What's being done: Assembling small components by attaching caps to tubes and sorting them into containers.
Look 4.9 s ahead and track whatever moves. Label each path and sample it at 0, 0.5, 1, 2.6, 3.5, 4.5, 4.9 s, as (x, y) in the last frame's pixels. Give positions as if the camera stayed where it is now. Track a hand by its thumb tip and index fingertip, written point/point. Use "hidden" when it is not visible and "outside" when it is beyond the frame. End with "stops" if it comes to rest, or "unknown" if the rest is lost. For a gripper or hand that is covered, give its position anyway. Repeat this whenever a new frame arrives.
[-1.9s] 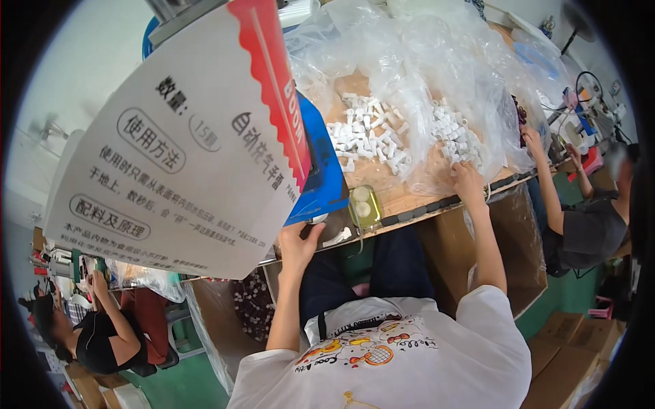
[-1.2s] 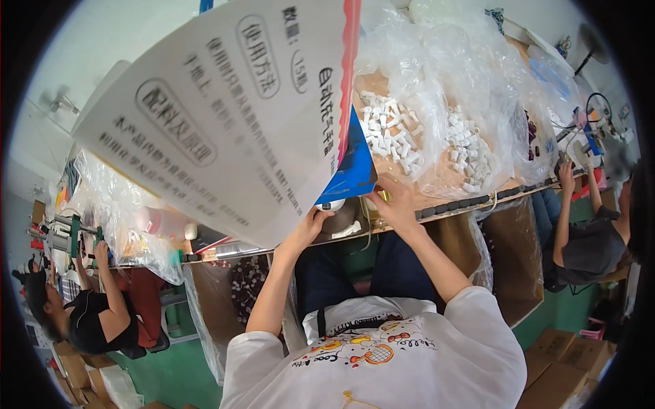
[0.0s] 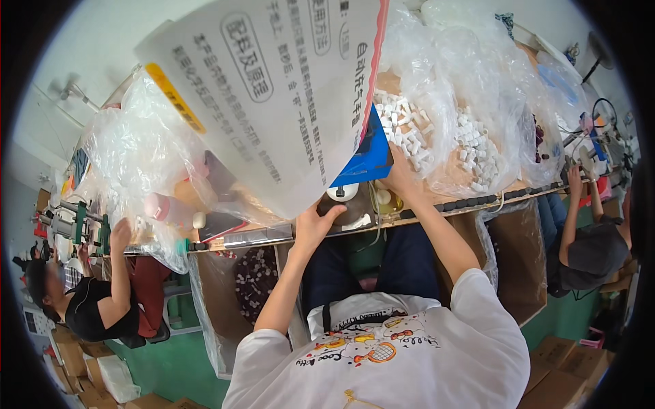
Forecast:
short white tube: hidden (390, 151) (393, 166) hidden hidden hidden hidden
left hand: (344, 203)/(335, 187) (346, 206)/(337, 193) (342, 205)/(335, 195) (347, 206)/(333, 211) (342, 204)/(337, 196) (340, 202)/(333, 189) (249, 227)/(243, 222)
right hand: (373, 161)/(371, 149) (388, 154)/(388, 145) (384, 172)/(384, 167) (458, 169)/(460, 162) (352, 201)/(344, 195) (364, 175)/(363, 165) (340, 202)/(336, 190)

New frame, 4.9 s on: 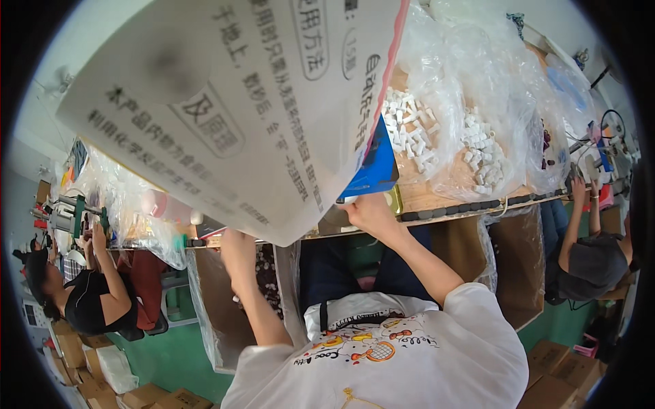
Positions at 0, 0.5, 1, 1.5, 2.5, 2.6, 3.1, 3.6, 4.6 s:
left hand: (249, 225)/(243, 219) (296, 202)/(290, 197) (344, 206)/(339, 198) (343, 206)/(341, 202) (345, 207)/(340, 199) (343, 204)/(338, 197) (346, 207)/(339, 195) (286, 239)/(278, 229) (300, 197)/(293, 188)
right hand: (342, 203)/(339, 191) (439, 170)/(446, 161) (462, 174)/(463, 170) (397, 309)/(393, 306) (356, 201)/(350, 195) (352, 205)/(345, 199) (422, 158)/(425, 150) (419, 162)/(420, 156) (356, 207)/(351, 201)

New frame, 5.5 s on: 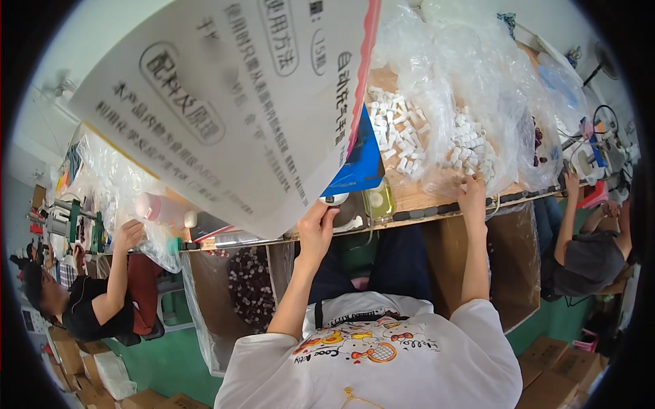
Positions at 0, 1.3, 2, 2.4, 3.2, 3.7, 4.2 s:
left hand: (333, 210)/(331, 202) (333, 204)/(328, 197) (336, 205)/(329, 194) (333, 208)/(326, 195) (316, 218)/(299, 198) (334, 204)/(326, 197) (311, 234)/(305, 225)
right hand: (464, 189)/(463, 183) (337, 205)/(332, 195) (339, 197)/(337, 189) (342, 201)/(339, 192) (395, 162)/(391, 152) (431, 191)/(432, 184) (382, 166)/(384, 159)

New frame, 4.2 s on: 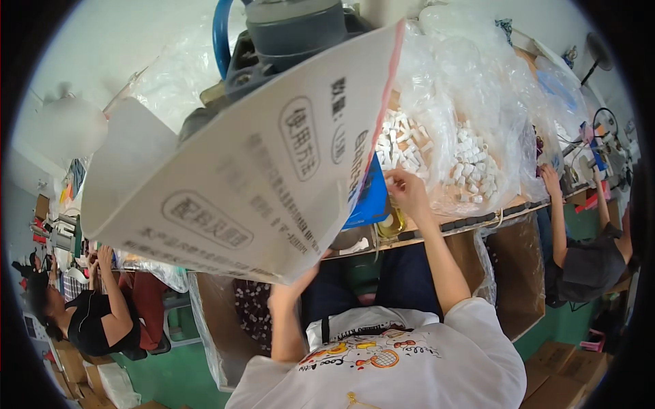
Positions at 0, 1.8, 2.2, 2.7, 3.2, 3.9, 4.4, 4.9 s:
left hand: (318, 254)/(312, 244) (342, 225)/(331, 217) (339, 226)/(337, 219) (335, 228)/(334, 219) (336, 228)/(334, 217) (337, 231)/(327, 212) (258, 270)/(250, 264) (278, 179)/(272, 175)
right hand: (388, 183)/(390, 177) (417, 200)/(417, 195) (383, 215)/(379, 210) (376, 205)/(373, 196) (403, 184)/(406, 175) (416, 188)/(418, 181) (341, 221)/(339, 211) (340, 223)/(340, 218)

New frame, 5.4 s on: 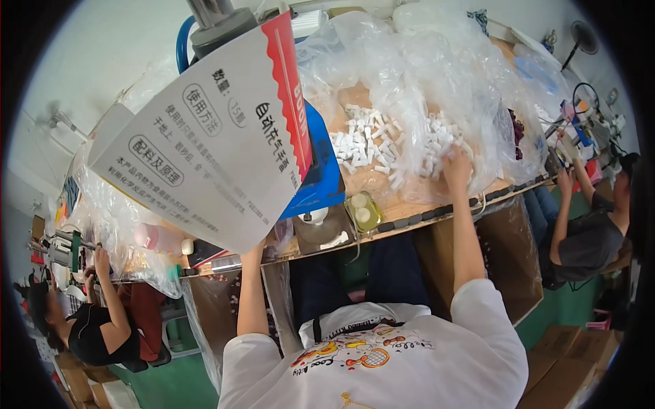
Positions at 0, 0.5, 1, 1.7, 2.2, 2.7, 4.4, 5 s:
small white cap: hidden (440, 156) (365, 202) hidden hidden hidden hidden hidden
small dark purple component: hidden (292, 235) (311, 219) (313, 223) (318, 216) (315, 220) hidden hidden
left hand: (265, 216)/(258, 210) (298, 242)/(288, 226) (312, 222)/(312, 214) (319, 224)/(315, 220) (325, 226)/(317, 218) (322, 225)/(314, 213) (325, 224)/(317, 220) (317, 232)/(315, 221)
right hand: (448, 156)/(453, 147) (437, 161)/(439, 149) (368, 205)/(366, 199) (327, 225)/(319, 224) (371, 165)/(373, 156) (356, 185)/(353, 178) (387, 202)/(386, 197) (327, 228)/(320, 221)

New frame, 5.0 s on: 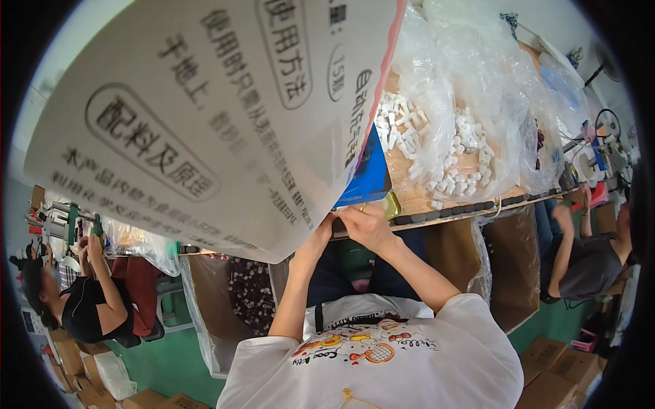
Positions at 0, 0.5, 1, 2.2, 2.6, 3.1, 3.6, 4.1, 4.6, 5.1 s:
small dark purple component: hidden hidden hidden hidden (327, 218) (328, 208) (321, 201) (323, 198) hidden hidden
left hand: (331, 217)/(331, 206) (334, 222)/(328, 201) (338, 211)/(332, 201) (339, 216)/(327, 196) (344, 209)/(332, 200) (334, 211)/(332, 202) (334, 222)/(328, 202) (338, 210)/(331, 200) (253, 267)/(242, 256) (279, 214)/(273, 206)
right hand: (344, 215)/(338, 208) (355, 164)/(358, 160) (363, 187)/(363, 181) (434, 206)/(435, 200) (384, 201)/(386, 193) (344, 204)/(343, 199) (349, 220)/(333, 200) (369, 155)/(371, 153) (332, 209)/(333, 199) (332, 210)/(333, 203)

